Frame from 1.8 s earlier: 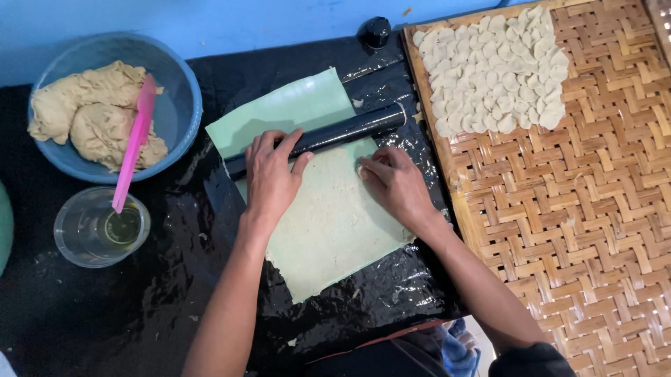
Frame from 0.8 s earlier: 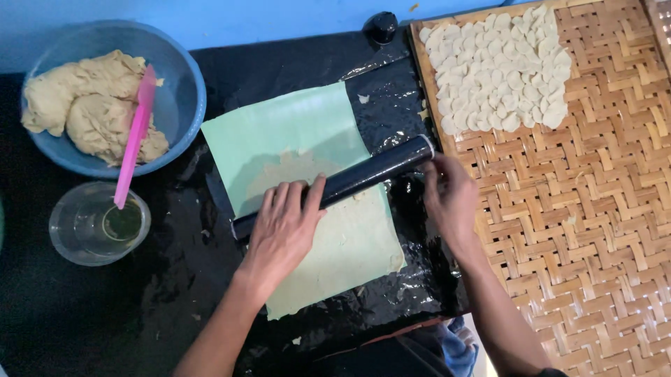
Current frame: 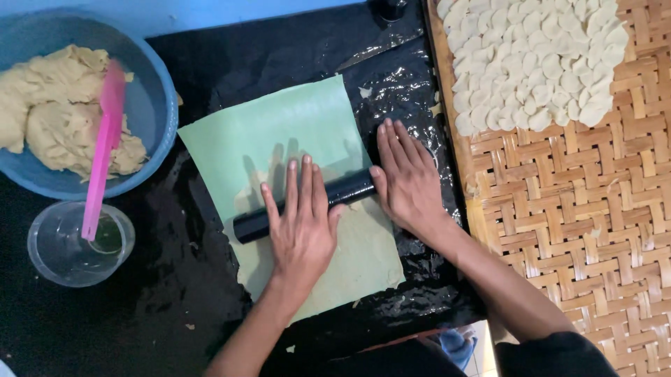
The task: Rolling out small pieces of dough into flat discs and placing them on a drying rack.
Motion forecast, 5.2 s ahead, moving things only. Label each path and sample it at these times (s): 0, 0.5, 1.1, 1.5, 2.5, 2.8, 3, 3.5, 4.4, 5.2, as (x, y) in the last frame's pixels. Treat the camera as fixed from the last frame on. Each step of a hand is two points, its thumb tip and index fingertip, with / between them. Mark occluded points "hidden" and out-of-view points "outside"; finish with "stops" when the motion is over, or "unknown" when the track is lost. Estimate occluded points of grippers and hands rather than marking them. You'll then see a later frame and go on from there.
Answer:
black rolling pin: (331, 195) (329, 161) (327, 209) (325, 208) (331, 212) (332, 221) (345, 238) (353, 247) (336, 225) (330, 194)
left hand: (339, 207)/(315, 168) (343, 160)/(321, 129) (342, 223)/(336, 191) (351, 215)/(322, 178) (352, 223)/(333, 189) (362, 239)/(334, 199) (379, 271)/(353, 230) (341, 263)/(343, 230) (359, 214)/(322, 171) (346, 139)/(298, 98)
right hand: (374, 166)/(384, 126) (384, 79)/(400, 48) (381, 173)/(393, 135) (376, 171)/(387, 130) (366, 151)/(372, 112) (378, 173)/(384, 130) (392, 203)/(400, 162) (408, 235)/(411, 202) (378, 201)/(393, 158) (371, 130)/(392, 88)

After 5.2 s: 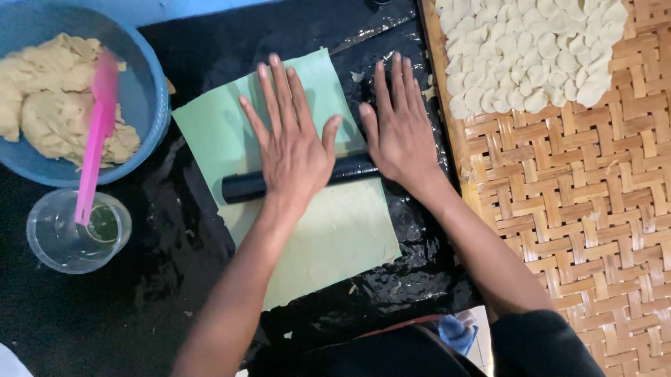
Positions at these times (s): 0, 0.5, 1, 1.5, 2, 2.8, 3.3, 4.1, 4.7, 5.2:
black rolling pin: (323, 172) (330, 207) (332, 176) (308, 153) (301, 144) (347, 184) (355, 219) (333, 156) (328, 171) (336, 187)
light green plastic sheet: (290, 178) (290, 178) (290, 178) (290, 178) (303, 196) (295, 200) stops
thin flattened dough sheet: (308, 218) (308, 218) (308, 218) (308, 218) (316, 232) (307, 236) stops
left hand: (338, 114)/(288, 72) (340, 221)/(328, 183) (345, 190)/(317, 151) (302, 145)/(252, 110) (302, 171)/(286, 129) (355, 214)/(325, 166) (347, 241)/(338, 207) (323, 109)/(284, 65) (329, 184)/(328, 152) (351, 195)/(316, 151)
right hand: (365, 104)/(386, 59) (385, 179)/(398, 139) (359, 141)/(355, 100) (293, 93)/(290, 32) (300, 75)/(313, 67) (369, 169)/(387, 124) (391, 233)/(399, 200) (350, 115)/(366, 68) (373, 113)/(372, 81) (368, 184)/(386, 136)

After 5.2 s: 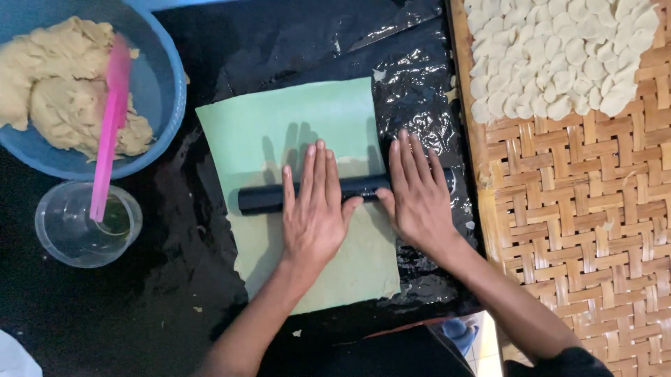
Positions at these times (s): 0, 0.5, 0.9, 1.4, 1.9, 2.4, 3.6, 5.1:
black rolling pin: (346, 191) (337, 125) (338, 148) (351, 187) (346, 124) (344, 95) (346, 83) (347, 117)
pink spatula: (110, 126) (110, 126) (110, 126) (110, 126) (110, 126) (110, 126) (129, 83) (206, 173)
left hand: (361, 199)/(327, 153) (344, 79)/(309, 35) (354, 133)/(316, 86) (340, 224)/(338, 191) (263, 180)/(228, 145) (147, 186)/(108, 169) (133, 103)/(130, 82) (197, 213)/(197, 176)
right hand: (377, 189)/(398, 141) (375, 68)/(393, 28) (381, 120)/(404, 75) (392, 201)/(403, 163) (363, 99)/(380, 58) (366, 60)/(378, 26) (336, 46)/(336, 10) (349, 176)/(348, 172)

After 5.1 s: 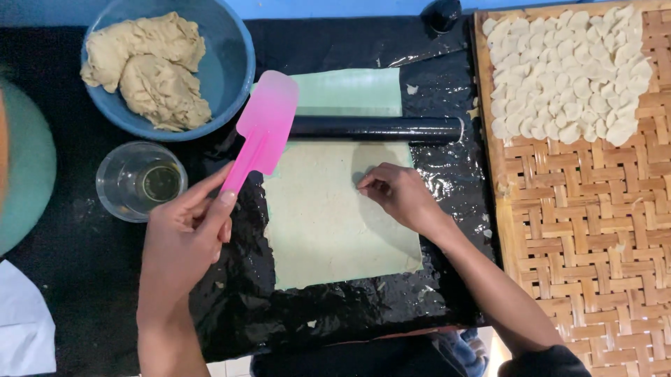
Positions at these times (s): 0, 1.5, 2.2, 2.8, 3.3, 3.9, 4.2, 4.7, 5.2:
black rolling pin: (362, 129) (362, 129) (362, 129) (362, 129) (368, 134) (357, 170) (355, 169) (356, 173) (351, 142)
pink spatula: (252, 152) (179, 76) (286, 153) (194, 102) stops
left hand: (232, 194)/(236, 164) (187, 89)/(190, 80) (254, 179)/(268, 148) (207, 109)/(178, 82) (344, 152)/(347, 121) (346, 189)/(349, 157) (356, 182)/(331, 140) (353, 184)/(330, 141) (356, 103)/(328, 64)
right hand: (365, 190)/(364, 187) (349, 109)/(353, 102) (352, 98)/(352, 80) (386, 160)/(390, 149) (385, 171)/(382, 157) (408, 159)/(412, 133) (401, 148)/(406, 114) (394, 167)/(412, 125) (394, 94)/(414, 59)

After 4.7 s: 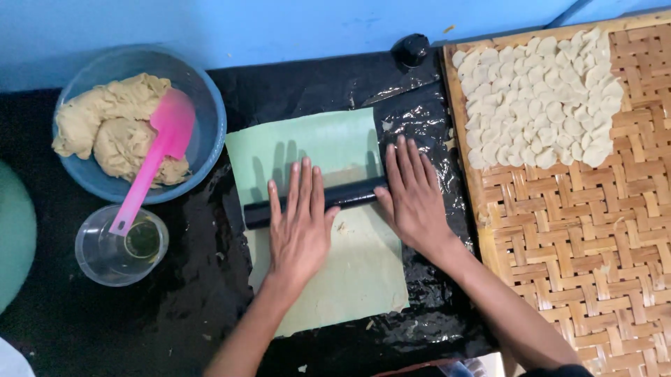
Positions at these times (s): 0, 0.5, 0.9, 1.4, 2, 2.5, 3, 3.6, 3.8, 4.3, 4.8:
black rolling pin: (340, 197) (334, 164) (338, 179) (344, 209) (338, 178) (344, 223) (363, 234) (355, 226) (353, 210) (347, 241) (345, 258)
light green plastic sheet: (318, 220) (318, 220) (318, 220) (318, 220) (318, 220) (318, 220) (318, 220) (318, 220) (318, 220) (318, 220) (341, 214)
thin flattened dough sheet: (326, 251) (326, 251) (326, 251) (326, 251) (326, 251) (326, 251) (326, 251) (326, 251) (326, 251) (326, 251) (347, 241)
left hand: (338, 207)/(312, 165) (336, 126)/(306, 88) (342, 184)/(311, 139) (333, 229)/(329, 193) (317, 201)/(313, 171) (327, 244)/(322, 209) (330, 280)/(336, 243) (341, 224)/(311, 188) (341, 194)/(313, 155) (308, 263)/(315, 229) (310, 278)/(314, 246)
right hand: (378, 188)/(394, 145) (374, 114)/(392, 77) (378, 168)/(400, 127) (382, 205)/(390, 168) (371, 155)/(389, 124) (385, 183)/(392, 159) (399, 222)/(406, 186) (389, 213)/(402, 174) (389, 182)/(403, 145) (392, 213)/(401, 179) (322, 141)/(292, 111)

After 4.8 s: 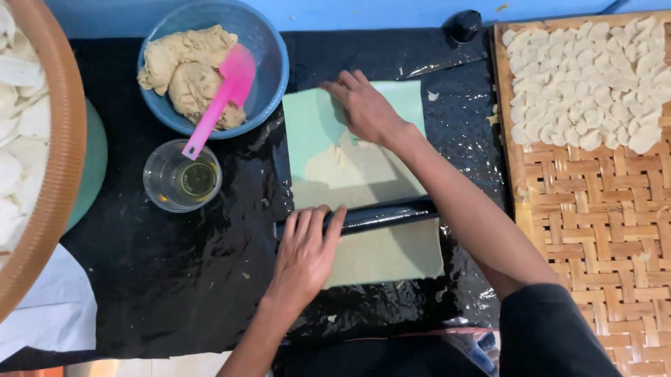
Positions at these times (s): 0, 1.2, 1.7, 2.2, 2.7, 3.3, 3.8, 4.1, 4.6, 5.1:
black rolling pin: (369, 218) (371, 225) (365, 195) (367, 179) (364, 193) (359, 158) (349, 152) (357, 194) (354, 155) (351, 143)
light green plastic sheet: (364, 182) (355, 196) stops
thin flattened dough sheet: (368, 209) (360, 227) stops
left hand: (333, 237)/(339, 206) (339, 243)/(343, 214) (320, 215)/(334, 186) (344, 162)/(322, 127) (350, 204)/(320, 163) (343, 105)/(312, 65) (355, 168)/(354, 135) (362, 215)/(356, 179) (365, 114)/(338, 76) (334, 150)/(317, 133)
right hand: (350, 113)/(324, 81) (347, 198)/(342, 191) (387, 199)/(391, 183) (377, 158)/(388, 122) (377, 197)/(394, 156) (376, 105)/(396, 66) (415, 91)/(414, 73) (408, 191)/(418, 160) (399, 109)/(417, 74) (407, 60)/(418, 51)

